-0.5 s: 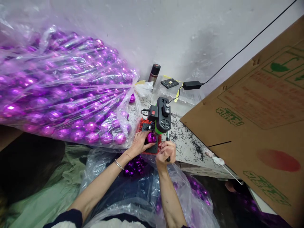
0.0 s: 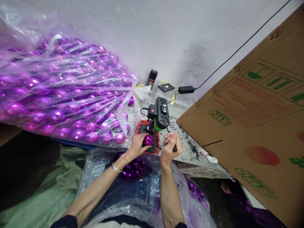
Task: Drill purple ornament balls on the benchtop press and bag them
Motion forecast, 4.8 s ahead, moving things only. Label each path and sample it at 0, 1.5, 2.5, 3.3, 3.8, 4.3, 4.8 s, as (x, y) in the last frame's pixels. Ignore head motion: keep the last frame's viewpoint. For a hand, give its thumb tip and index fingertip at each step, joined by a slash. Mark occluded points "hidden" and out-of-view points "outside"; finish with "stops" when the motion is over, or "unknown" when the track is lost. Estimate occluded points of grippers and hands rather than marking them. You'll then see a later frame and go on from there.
purple faceted ornament ball: hidden (126, 118) (146, 137) (149, 139) stops
drill press lever with black grip: (173, 143) (169, 147) (170, 147) (171, 148) (167, 151) (166, 151) (161, 151)
left hand: (149, 146)/(149, 135) (125, 115)/(126, 115) (147, 141)/(146, 132) (149, 144)/(148, 133) stops
right hand: (173, 135)/(164, 144) (169, 139)/(161, 146) (168, 139)/(160, 145) (168, 140)/(160, 146) (167, 146)/(157, 150) (167, 147)/(158, 151) (163, 147)/(156, 151)

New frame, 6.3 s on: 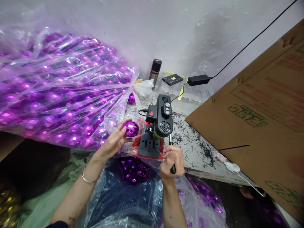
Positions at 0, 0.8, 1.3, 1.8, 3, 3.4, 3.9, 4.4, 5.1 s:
purple faceted ornament ball: (131, 129) (148, 140) (152, 142) (152, 142) (153, 142) (152, 142) hidden hidden hidden
purple faceted ornament ball: (131, 98) (131, 98) (131, 98) (131, 98) (131, 98) (131, 98) (131, 98) (134, 100) (143, 144)
drill press lever with black grip: (172, 161) (176, 162) (176, 162) (170, 163) (170, 163) (177, 162) (171, 163) (170, 163) (180, 159)
left hand: (129, 127)/(133, 120) (150, 145)/(147, 132) (153, 148)/(151, 135) (153, 148)/(151, 135) (155, 148)/(152, 135) (154, 149)/(152, 136) (133, 110)/(135, 107) (139, 101)/(135, 100) (148, 149)/(144, 136)
right hand: (170, 152)/(161, 159) (172, 150)/(163, 159) (174, 150)/(164, 159) (171, 156)/(160, 160) (169, 159)/(160, 161) (174, 151)/(164, 160) (169, 154)/(160, 161) (168, 154)/(160, 161) (176, 146)/(166, 156)

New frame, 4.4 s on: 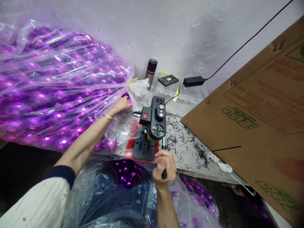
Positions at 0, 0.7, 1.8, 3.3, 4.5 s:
purple faceted ornament ball: (128, 101) (137, 147) (146, 142) (147, 144) (145, 163)
drill press lever with black grip: (164, 167) (173, 163) (170, 165) (163, 166) (166, 166)
left hand: (134, 102)/(130, 100) (143, 151)/(138, 138) (149, 148)/(147, 135) (150, 150)/(148, 136) (129, 145)/(136, 138)
right hand: (162, 157)/(153, 164) (169, 150)/(159, 160) (168, 153)/(158, 161) (163, 160)/(154, 164) (164, 156)/(155, 165)

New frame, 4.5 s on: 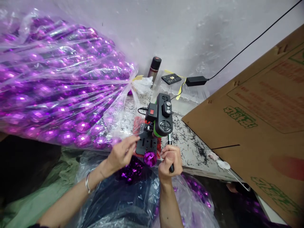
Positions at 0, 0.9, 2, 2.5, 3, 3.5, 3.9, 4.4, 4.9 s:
purple faceted ornament ball: hidden (125, 104) (137, 137) (145, 141) (148, 142) stops
drill press lever with black grip: (171, 161) (169, 162) (173, 162) (179, 160) (176, 162) (175, 163) (171, 163) (169, 163) (168, 163)
left hand: (133, 141)/(140, 134) (128, 107)/(125, 102) (136, 137)/(134, 130) (146, 144)/(143, 135) (149, 146)/(148, 136) (149, 147)/(151, 137) stops
right hand: (169, 152)/(160, 160) (167, 154)/(158, 160) (171, 152)/(160, 159) (175, 148)/(165, 157) (173, 150)/(162, 158) (172, 153)/(162, 159) (170, 156)/(160, 160) stops

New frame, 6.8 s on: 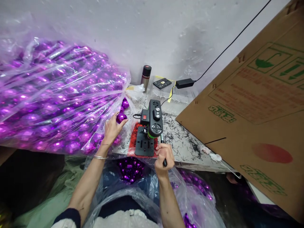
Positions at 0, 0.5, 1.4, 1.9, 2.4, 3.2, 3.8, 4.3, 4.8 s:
purple faceted ornament ball: (121, 118) (139, 143) (147, 141) (148, 142) (147, 142) (144, 158) hidden hidden hidden
drill press lever with black grip: (164, 157) (171, 154) (166, 158) (163, 159) (163, 159) (167, 158) stops
left hand: (127, 120)/(121, 114) (141, 144)/(139, 137) (148, 146)/(146, 136) (149, 147)/(147, 137) (150, 147)/(147, 137) (144, 164)/(144, 150) (126, 111)/(126, 106) (126, 111)/(122, 104) (121, 104)/(124, 105)
right hand: (163, 150)/(155, 157) (168, 144)/(159, 153) (163, 150)/(156, 156) (162, 155)/(154, 158) (164, 155)/(155, 159) (165, 149)/(158, 157) stops

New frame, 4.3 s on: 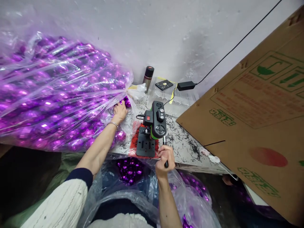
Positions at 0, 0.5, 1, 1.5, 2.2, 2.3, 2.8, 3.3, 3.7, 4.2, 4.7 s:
purple faceted ornament ball: (122, 105) (122, 108) (137, 148) (137, 142) (142, 142) (144, 141) (148, 142) stops
drill press lever with black grip: (166, 158) (167, 158) (169, 157) (169, 157) (173, 154) (173, 155) (171, 157) (165, 159) (164, 160) (164, 159) (162, 158)
left hand: (126, 110)/(123, 103) (123, 104)/(126, 105) (140, 150)/(140, 138) (137, 140)/(137, 133) (146, 147)/(143, 135) (146, 147)/(143, 136) (150, 149)/(147, 137) stops
right hand: (164, 152)/(157, 158) (166, 150)/(158, 158) (168, 148)/(160, 156) (167, 149)/(159, 157) (170, 144)/(162, 152) (169, 144)/(162, 152) (168, 148)/(160, 155) (164, 154)/(156, 158) stops

